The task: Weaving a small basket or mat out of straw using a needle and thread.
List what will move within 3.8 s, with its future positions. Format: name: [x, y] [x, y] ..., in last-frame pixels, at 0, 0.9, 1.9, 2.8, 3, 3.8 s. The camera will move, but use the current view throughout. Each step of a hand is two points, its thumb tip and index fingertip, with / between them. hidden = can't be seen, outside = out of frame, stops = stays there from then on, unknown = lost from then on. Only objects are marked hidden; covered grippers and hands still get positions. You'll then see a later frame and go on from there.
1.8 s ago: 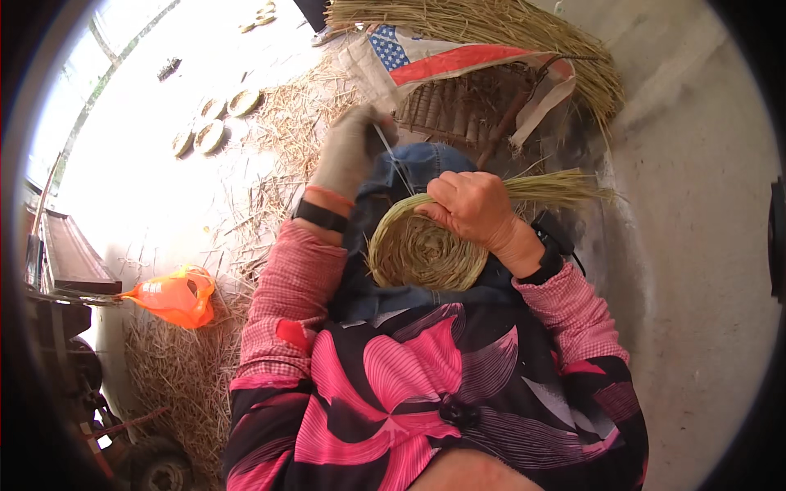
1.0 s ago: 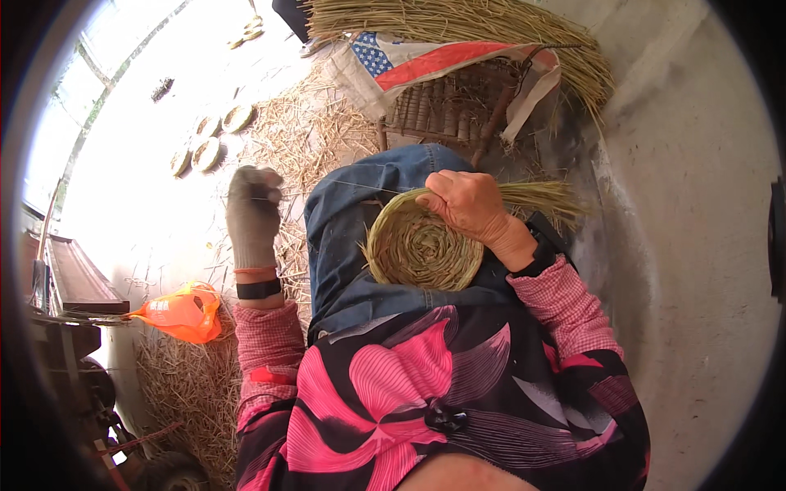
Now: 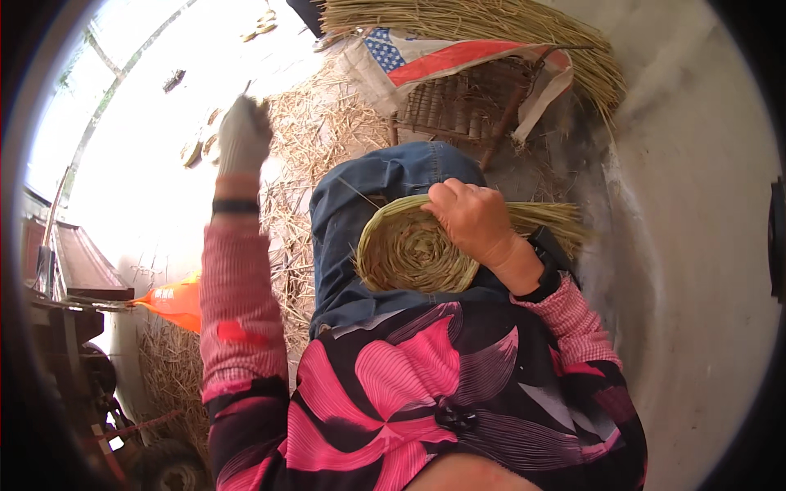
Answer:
coiled straw basket in progress: [416, 245] [425, 237] [430, 242] [429, 244] [433, 242] [436, 239]
long metal needle with thread: [247, 90] hidden hidden hidden [394, 151] [260, 153]
left hand: [259, 103]/[258, 111] [328, 168]/[336, 167] [390, 230]/[390, 219] [411, 174]/[414, 170] [373, 112]/[382, 120] [270, 138]/[279, 145]
right hand: [423, 208]/[442, 202] [434, 195]/[451, 193] [430, 197]/[445, 196] [425, 212]/[443, 199] [430, 207]/[445, 193] [433, 198]/[450, 189]

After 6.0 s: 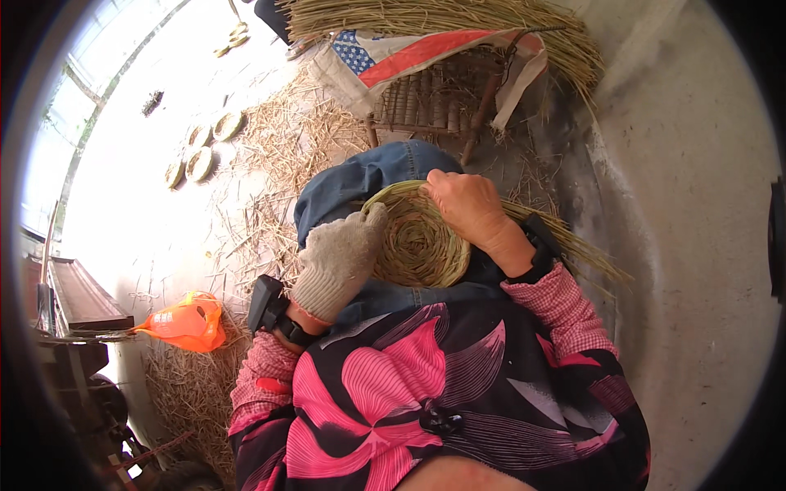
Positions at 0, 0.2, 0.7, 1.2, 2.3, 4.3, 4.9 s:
long metal needle with thread: hidden hidden [422, 139] [407, 159] [382, 140] [333, 62] [487, 238]
left hand: [370, 232]/[370, 218] [382, 229]/[380, 209] [360, 159]/[367, 121] [371, 189]/[370, 197] [397, 168]/[402, 168] [340, 97]/[341, 96] [440, 256]/[450, 232]
right hand: [426, 189]/[440, 189] [425, 190]/[439, 189] [435, 181]/[447, 174] [420, 198]/[435, 189] [396, 209]/[425, 194] [412, 201]/[427, 197] [413, 197]/[431, 190]

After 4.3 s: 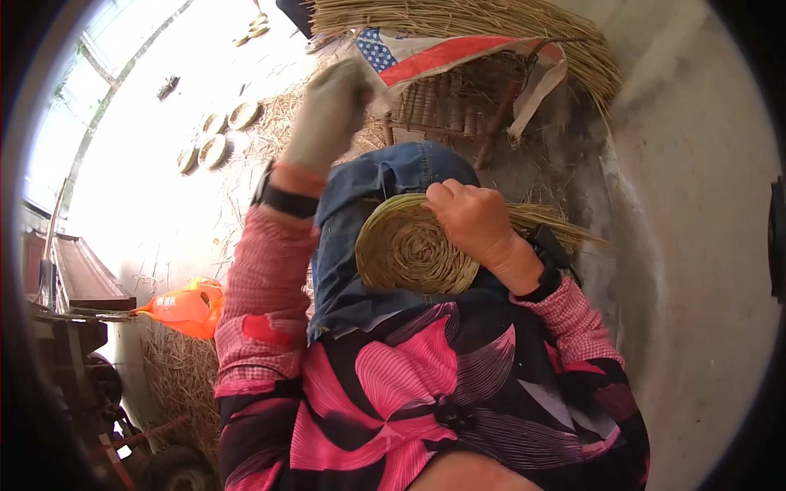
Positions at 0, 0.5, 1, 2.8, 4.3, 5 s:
coiled straw basket in progress: [416, 245] [420, 237] [425, 240] [426, 248] [437, 247] [432, 239]
long metal needle with thread: [356, 59] [498, 246] hidden [407, 126] [432, 187] hidden
left hand: [361, 95]/[362, 93] [450, 261]/[462, 238] [376, 235]/[376, 225] [404, 155]/[414, 163] [417, 210]/[400, 199] [349, 169]/[357, 171]
right hand: [426, 204]/[441, 201] [427, 200]/[445, 194] [431, 194]/[446, 192] [421, 209]/[432, 200] [427, 197]/[435, 191] [447, 192]/[458, 192]

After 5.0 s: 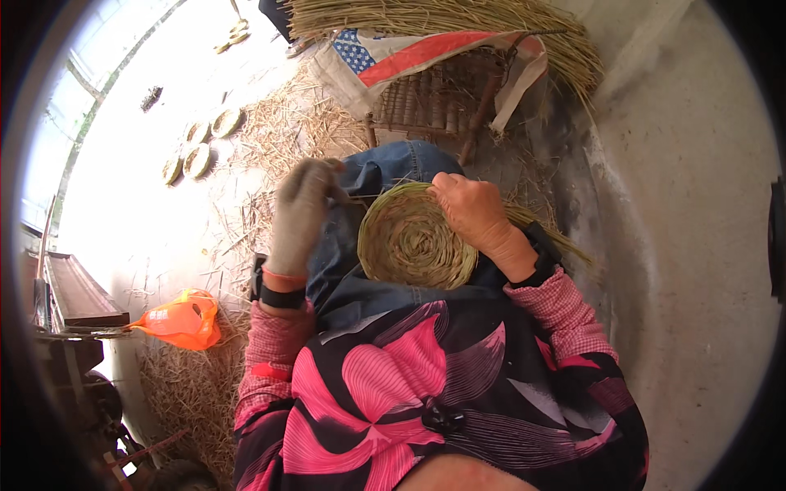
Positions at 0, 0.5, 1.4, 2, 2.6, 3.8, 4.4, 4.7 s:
thin dark bent wire: hidden hidden hidden hidden [517, 296] [522, 352] [516, 406] hidden
left hand: [328, 173]/[337, 174] [380, 263]/[387, 253] [386, 200]/[386, 179] [376, 194]/[380, 188] [270, 136]/[267, 126] [278, 166]/[274, 162] [259, 172]/[259, 169] [272, 178]/[271, 175]
right hand: [429, 190]/[440, 189] [430, 187]/[441, 186] [411, 194]/[423, 188] [492, 283]/[491, 278] [486, 325]/[488, 322] [512, 377]/[512, 376] [485, 429]/[487, 432] [483, 368]/[485, 372]

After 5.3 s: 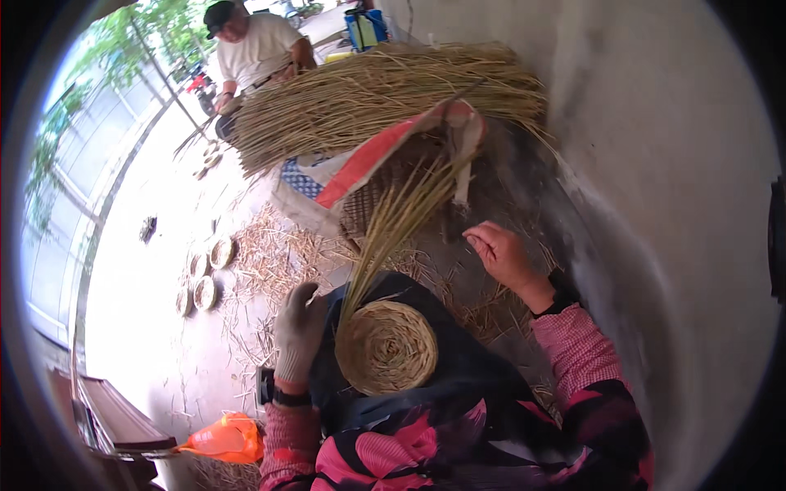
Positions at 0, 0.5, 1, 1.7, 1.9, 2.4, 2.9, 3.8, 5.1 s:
coiled straw basket in progress: [386, 349] [396, 334] [412, 333] [415, 330] [413, 332] [403, 340] [395, 340] [386, 346] [386, 346]
small bunch of straw stalks: hidden hidden hidden hidden [361, 143] [365, 132] [385, 113] [449, 219] [283, 266]
left hand: [319, 299]/[312, 286] [393, 282]/[393, 264] [306, 155]/[289, 138] [301, 164]/[300, 152] [317, 165]/[310, 152] [320, 176]/[315, 176] [329, 145]/[324, 140] [387, 238]/[383, 228] [231, 258]/[238, 253]
right hand: [472, 240]/[469, 236] [394, 269]/[394, 247] [421, 286]/[427, 273] [425, 289]/[427, 274] [428, 287]/[430, 273] [420, 291]/[424, 280] [401, 284]/[403, 263] [500, 258]/[490, 261] [321, 267]/[345, 275]

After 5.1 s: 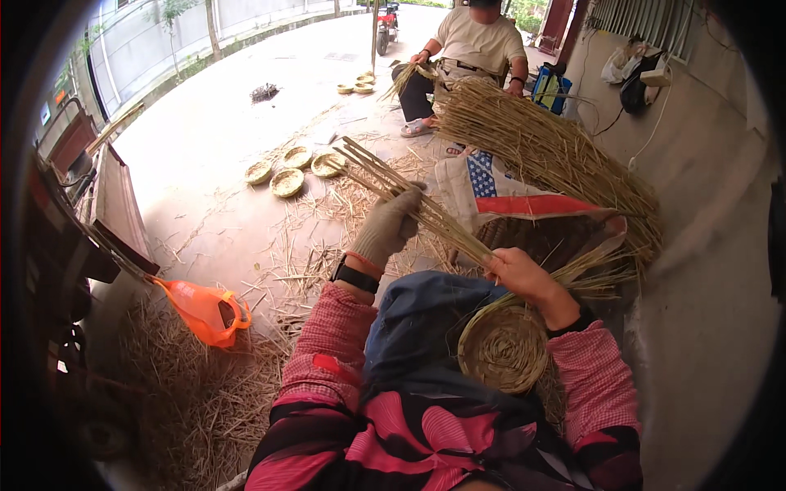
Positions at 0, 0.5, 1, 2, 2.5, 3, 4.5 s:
small bunch of straw stalks: [452, 231] [451, 238] [492, 219] [466, 245] [502, 229] [486, 262] [579, 305]
left hand: [412, 187]/[418, 189] [345, 189]/[346, 190] [321, 242]/[308, 238] [384, 192]/[384, 196] [305, 212]/[304, 224] [392, 188]/[417, 181] [551, 236]/[556, 251]
right hand: [482, 256]/[487, 275] [499, 261]/[506, 273] [528, 257]/[534, 269] [511, 271]/[512, 273] [546, 275]/[551, 278] [542, 300]/[549, 304] [587, 310]/[611, 274]

